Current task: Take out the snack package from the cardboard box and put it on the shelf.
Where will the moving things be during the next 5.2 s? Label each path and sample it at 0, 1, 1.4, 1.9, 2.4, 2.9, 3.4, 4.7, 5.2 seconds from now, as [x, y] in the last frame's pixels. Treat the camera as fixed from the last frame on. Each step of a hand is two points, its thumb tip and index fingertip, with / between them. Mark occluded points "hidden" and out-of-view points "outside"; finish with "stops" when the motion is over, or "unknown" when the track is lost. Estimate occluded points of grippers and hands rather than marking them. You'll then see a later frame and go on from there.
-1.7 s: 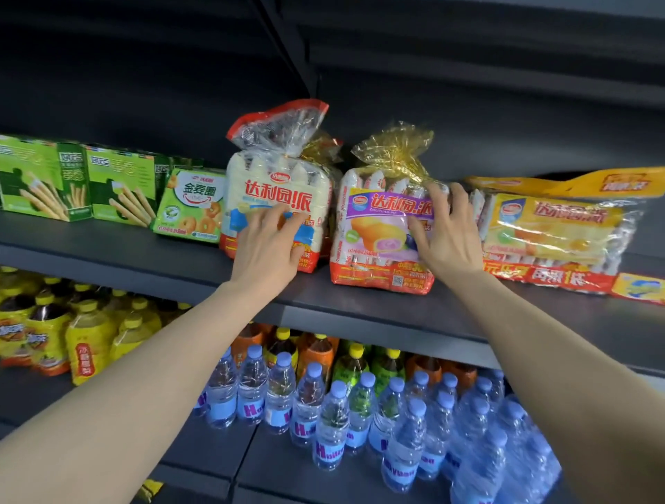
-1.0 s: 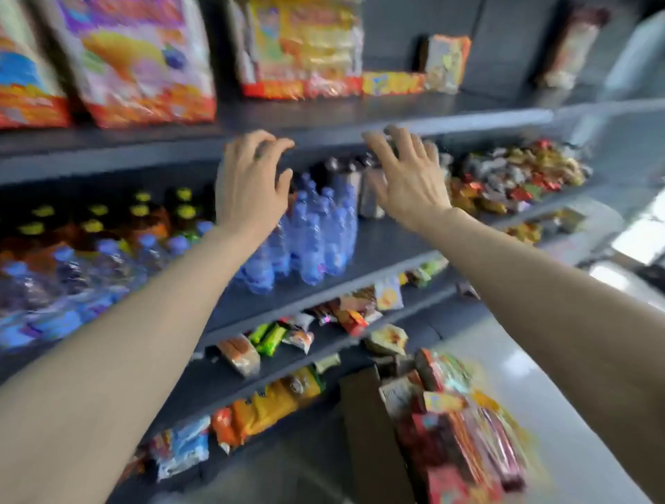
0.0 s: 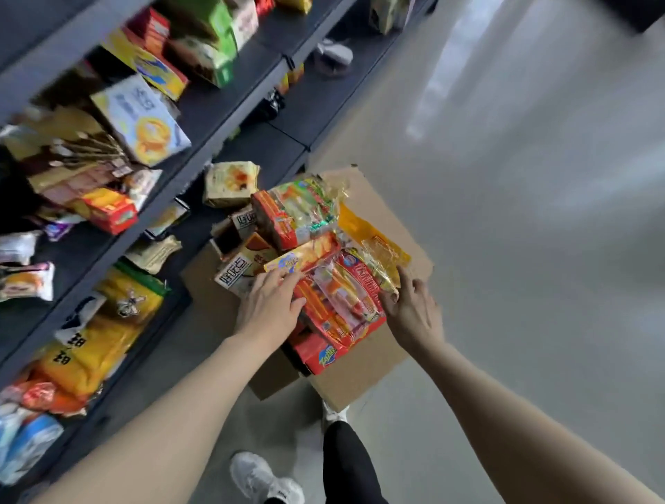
pink and red pie bag with gold top: [343, 294] [353, 250] [341, 244] [338, 240] [339, 222] [52, 273] hidden hidden hidden
green pie bag with gold top: [296, 211] [298, 200] [304, 217] [300, 208] [243, 200] outside hidden hidden hidden
left hand: [304, 294]/[300, 268] [299, 213]/[301, 210] [291, 196]/[282, 181] [296, 190]/[294, 165] [209, 186]/[192, 127] unknown
right hand: [380, 287]/[400, 264] [381, 222]/[405, 212] [373, 222]/[386, 212] [365, 219]/[380, 216] [373, 182]/[384, 165] [8, 80]/outside unknown

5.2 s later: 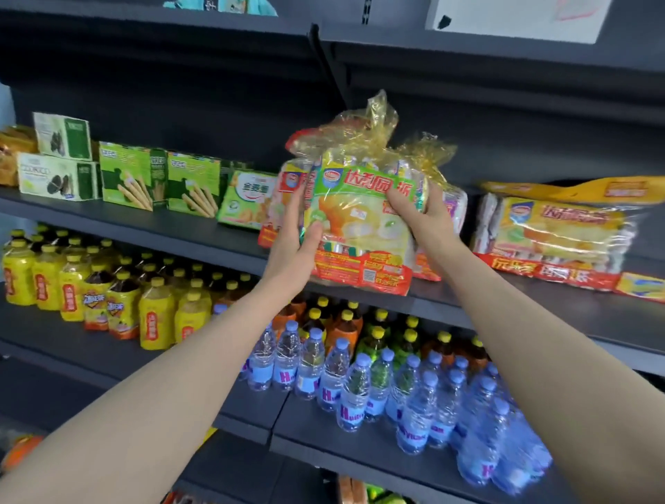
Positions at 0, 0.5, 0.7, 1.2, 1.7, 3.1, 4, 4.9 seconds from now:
pink and red pie bag with gold top: [286, 203] [315, 213] [316, 212] [317, 212] [317, 212] hidden hidden hidden
green pie bag with gold top: [362, 223] [408, 237] [402, 233] [401, 239] [401, 239] hidden hidden hidden
left hand: [321, 219]/[308, 182] [322, 253]/[326, 207] [319, 253]/[325, 206] [332, 259]/[334, 223] [470, 454]/[485, 416] outside outside outside
right hand: [390, 191]/[410, 178] [438, 215]/[462, 185] [432, 213]/[445, 189] [451, 227]/[467, 197] outside outside outside outside

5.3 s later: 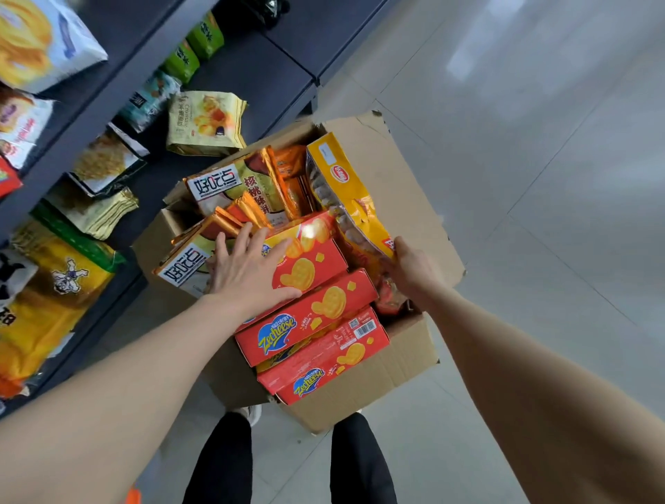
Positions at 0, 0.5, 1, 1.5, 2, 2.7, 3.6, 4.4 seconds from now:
large yellow pie pack: [353, 213] [366, 218] [366, 194] [372, 208] outside hidden hidden hidden
red and yellow Zacheese box: [299, 235] [284, 242] [267, 282] stops
left hand: [305, 288]/[289, 231] [284, 296]/[279, 245] [253, 316]/[258, 265] [256, 300]/[255, 255] [99, 242]/[36, 118] unknown
right hand: [388, 261]/[393, 252] [416, 220]/[393, 206] [439, 204]/[421, 184] [442, 215]/[434, 193] unknown

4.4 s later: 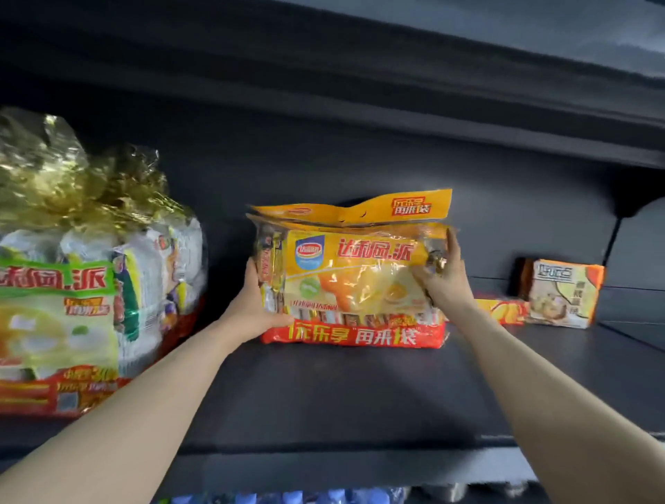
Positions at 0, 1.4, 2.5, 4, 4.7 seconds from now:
left hand: [299, 322]/[256, 254] [291, 292]/[250, 232] outside outside unknown
right hand: [408, 264]/[446, 226] [395, 269]/[427, 230] outside outside unknown

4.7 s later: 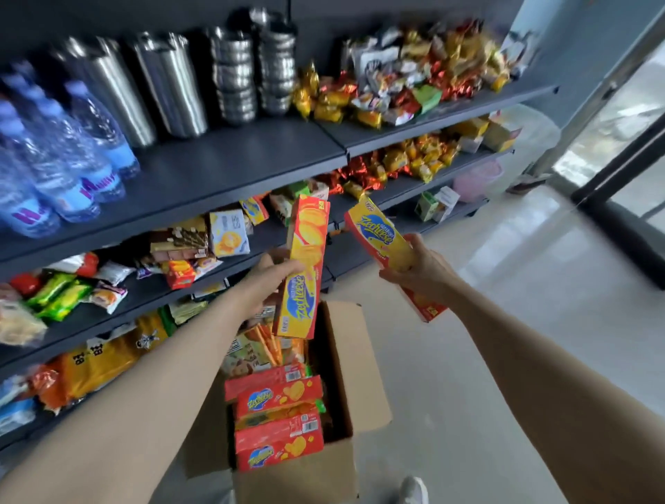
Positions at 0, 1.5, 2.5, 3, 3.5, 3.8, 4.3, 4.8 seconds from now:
red and yellow Zacheese box: [395, 257] outside outside outside outside outside hidden hidden
red and yellow Zacheese box: [303, 268] outside outside outside outside outside stops
left hand: [311, 261]/[291, 262] outside outside outside outside outside [95, 140]/[53, 129] [254, 401]/[231, 408]
right hand: [382, 272]/[399, 240] outside outside outside outside outside [158, 46]/[135, 34] [258, 312]/[245, 308]

